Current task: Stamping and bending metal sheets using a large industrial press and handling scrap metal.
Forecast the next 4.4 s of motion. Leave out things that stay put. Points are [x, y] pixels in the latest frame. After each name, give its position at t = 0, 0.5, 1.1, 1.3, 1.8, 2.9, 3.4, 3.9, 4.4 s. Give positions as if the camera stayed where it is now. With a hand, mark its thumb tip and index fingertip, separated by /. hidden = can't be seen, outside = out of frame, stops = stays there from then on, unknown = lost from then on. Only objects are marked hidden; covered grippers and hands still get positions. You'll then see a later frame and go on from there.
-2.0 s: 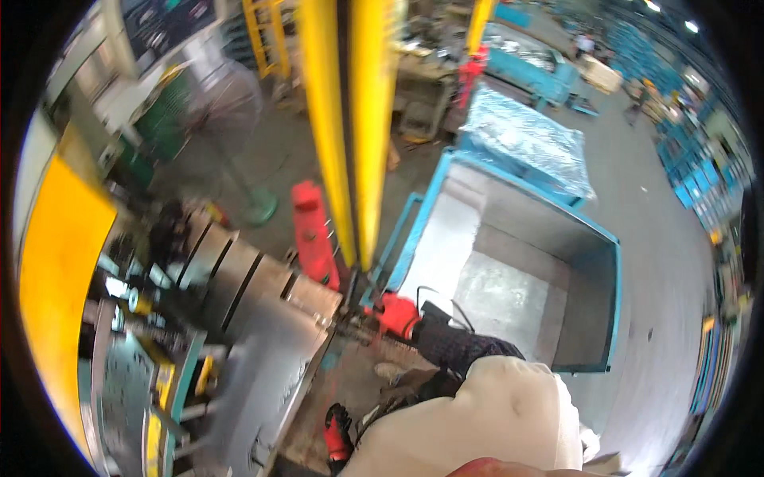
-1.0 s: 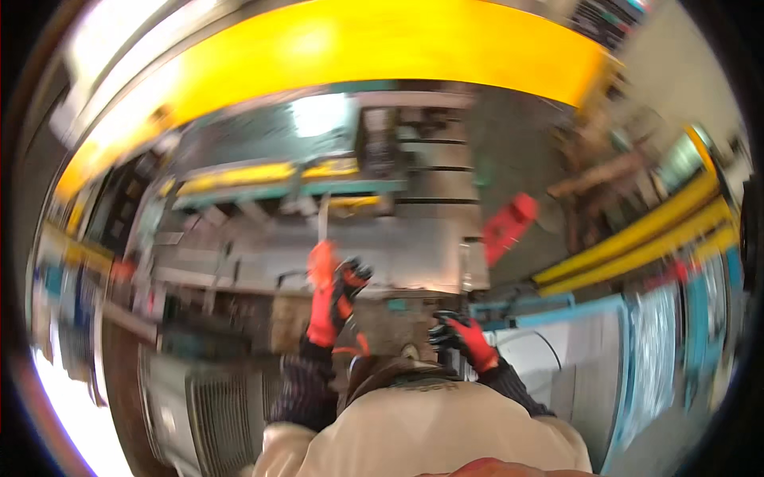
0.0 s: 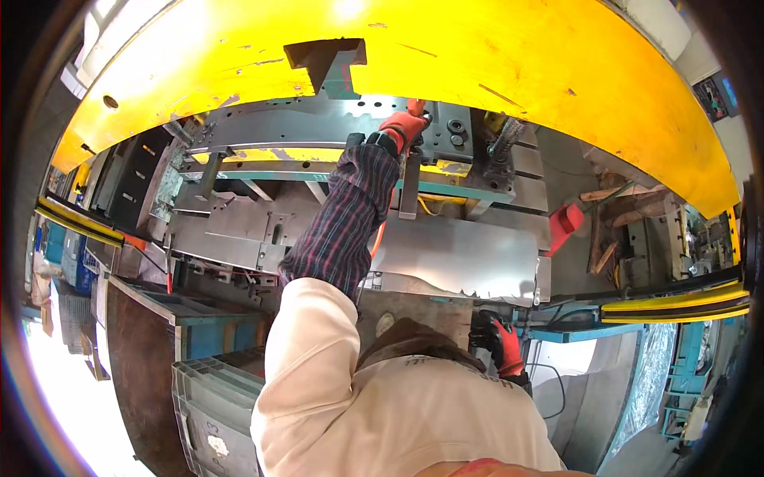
orange air blow gun with hose: [415, 110] [240, 126] [203, 128] [243, 94] [236, 154] [265, 128] [307, 149] [344, 150] hidden
left hand: [428, 120]/[413, 127] [253, 128]/[240, 130] [214, 128]/[202, 127] [260, 97]/[259, 100] [260, 163]/[256, 151] [257, 135]/[264, 115] [317, 167]/[311, 150] [353, 179]/[352, 155] [517, 315]/[535, 295]
right hand: [498, 319]/[487, 318] [504, 321]/[493, 317] [474, 311]/[468, 311] [481, 316]/[476, 315] [469, 315]/[458, 315] [512, 314]/[512, 304] [495, 315]/[494, 306] [452, 318]/[446, 318] [472, 331]/[470, 328]

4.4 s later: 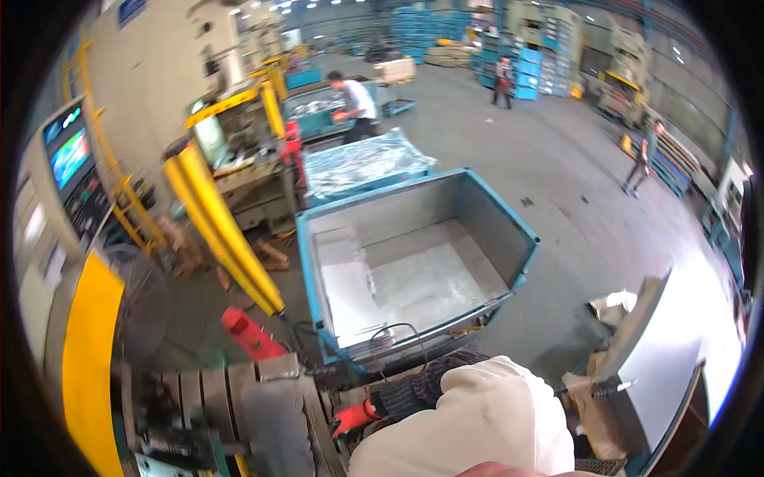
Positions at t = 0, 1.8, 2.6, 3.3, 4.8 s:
left hand: [274, 450]/[254, 437] [405, 445]/[403, 455] [597, 433]/[602, 435] [491, 402]/[494, 400] [522, 445]/[513, 445]
right hand: [333, 437]/[336, 433] [318, 340]/[312, 341] [406, 443]/[397, 448] [466, 469]/[459, 465] [502, 393]/[512, 395]

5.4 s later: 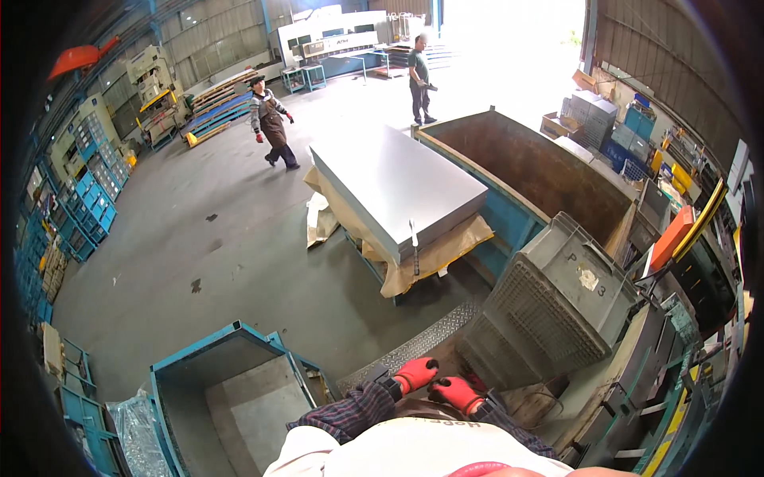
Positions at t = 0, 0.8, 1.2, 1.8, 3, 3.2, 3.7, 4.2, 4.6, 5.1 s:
left hand: [437, 371]/[435, 366] [435, 403]/[436, 397] [463, 376]/[464, 361] [458, 372]/[460, 366] [348, 389]/[346, 388] [356, 376]/[354, 381] [391, 352]/[385, 354] [393, 340]/[388, 343] [380, 333]/[379, 339] [349, 351]/[349, 356]
right hand: [434, 385]/[433, 389] [422, 353]/[412, 357] [425, 395]/[427, 393] [427, 397]/[428, 395] [441, 379]/[446, 382] [461, 384]/[463, 388] [461, 364]/[463, 369] [452, 361]/[455, 368] [431, 329]/[431, 336] [414, 255]/[423, 257]

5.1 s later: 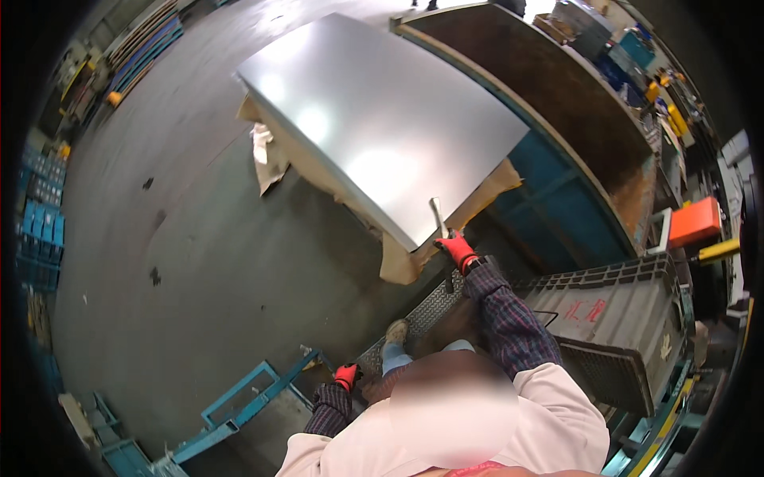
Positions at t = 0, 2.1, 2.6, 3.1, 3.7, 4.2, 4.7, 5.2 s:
large steel sheet: [382, 119] [386, 96] [393, 99] [410, 110] [541, 255] [586, 343] [568, 326] [580, 319]
flat metal pry tool with dark handle: [442, 227] [464, 247] hidden hidden hidden hidden hidden hidden
left hand: [358, 365]/[360, 368] [414, 198]/[416, 206] [414, 198]/[415, 213] [384, 207]/[388, 201] [338, 258]/[344, 247] [384, 320]/[394, 311] [307, 242]/[310, 232] [218, 146]/[240, 131]
right hand: [433, 240]/[441, 233] [455, 266]/[457, 270] [457, 214]/[451, 211] [455, 199]/[452, 197] [644, 421]/[642, 408] outside [625, 476]/outside [612, 468]/[618, 461]

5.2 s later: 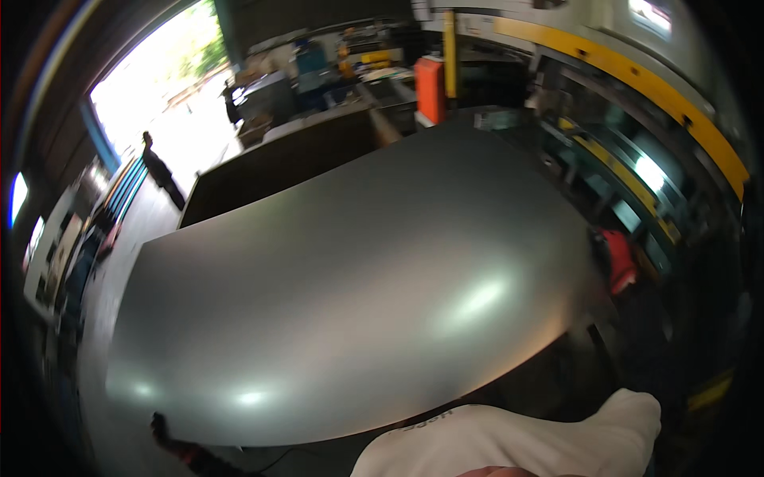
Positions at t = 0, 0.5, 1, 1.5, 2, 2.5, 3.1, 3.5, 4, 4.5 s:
large steel sheet: [364, 292] [530, 195] [579, 163] [553, 199] [545, 196] [552, 198] [580, 203] [575, 205] [572, 220] [573, 214]
left hand: [157, 431]/[156, 416] [131, 304]/[132, 287] [332, 210]/[337, 204] [456, 295]/[439, 296] [412, 330]/[414, 329] [379, 314]/[382, 306] [406, 320]/[400, 315] [409, 322]/[404, 315] [418, 314]/[410, 305] [403, 325]/[405, 317]
right hand: [599, 240]/[595, 231] [651, 224]/[646, 222] [658, 198]/[659, 205] [626, 283]/[615, 277] [605, 257]/[596, 250] [622, 254]/[614, 249] [629, 260]/[622, 256] [620, 275]/[619, 278] [626, 266]/[622, 268] [625, 275]/[622, 276]

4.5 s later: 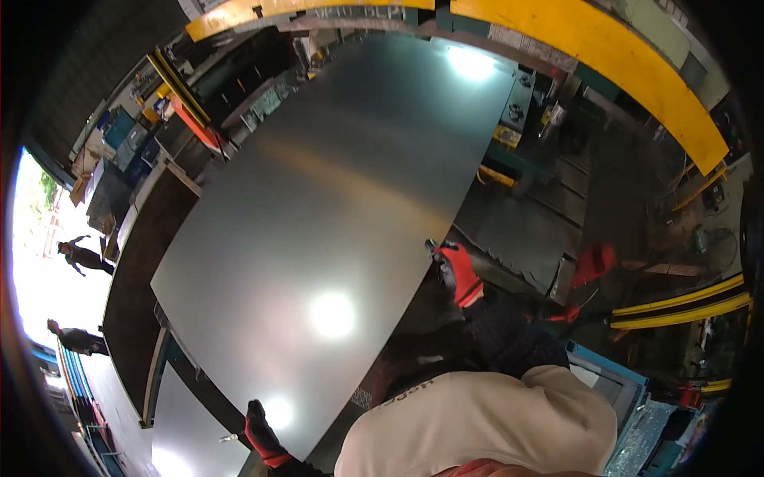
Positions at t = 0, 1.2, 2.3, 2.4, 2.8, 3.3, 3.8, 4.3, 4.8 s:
large steel sheet: [334, 221] [316, 220] [326, 201] [327, 202] [324, 203] [317, 221] [313, 226] [299, 240] [272, 266]
long metal pliers: hidden hidden [541, 294] [543, 292] [534, 223] [509, 116] [538, 163] [525, 136] [502, 167]
stamped steel blank with wavy edge: hidden hidden [432, 72] [432, 72] [432, 72] [432, 72] [432, 72] [464, 104] [427, 96]
left hand: [248, 415]/[251, 402] [247, 405]/[251, 395] [226, 379]/[235, 376] [226, 381]/[234, 378] [231, 395]/[240, 392] [237, 405]/[247, 403] [234, 406]/[241, 399] [244, 389]/[250, 383] [246, 388]/[251, 377]
right hand: [441, 253]/[438, 255] [444, 233]/[437, 230] [530, 306]/[534, 302] [529, 305]/[532, 301] [525, 266]/[533, 249] [513, 143]/[515, 134] [544, 230]/[550, 207] [531, 188]/[542, 163] [520, 200]/[522, 182]

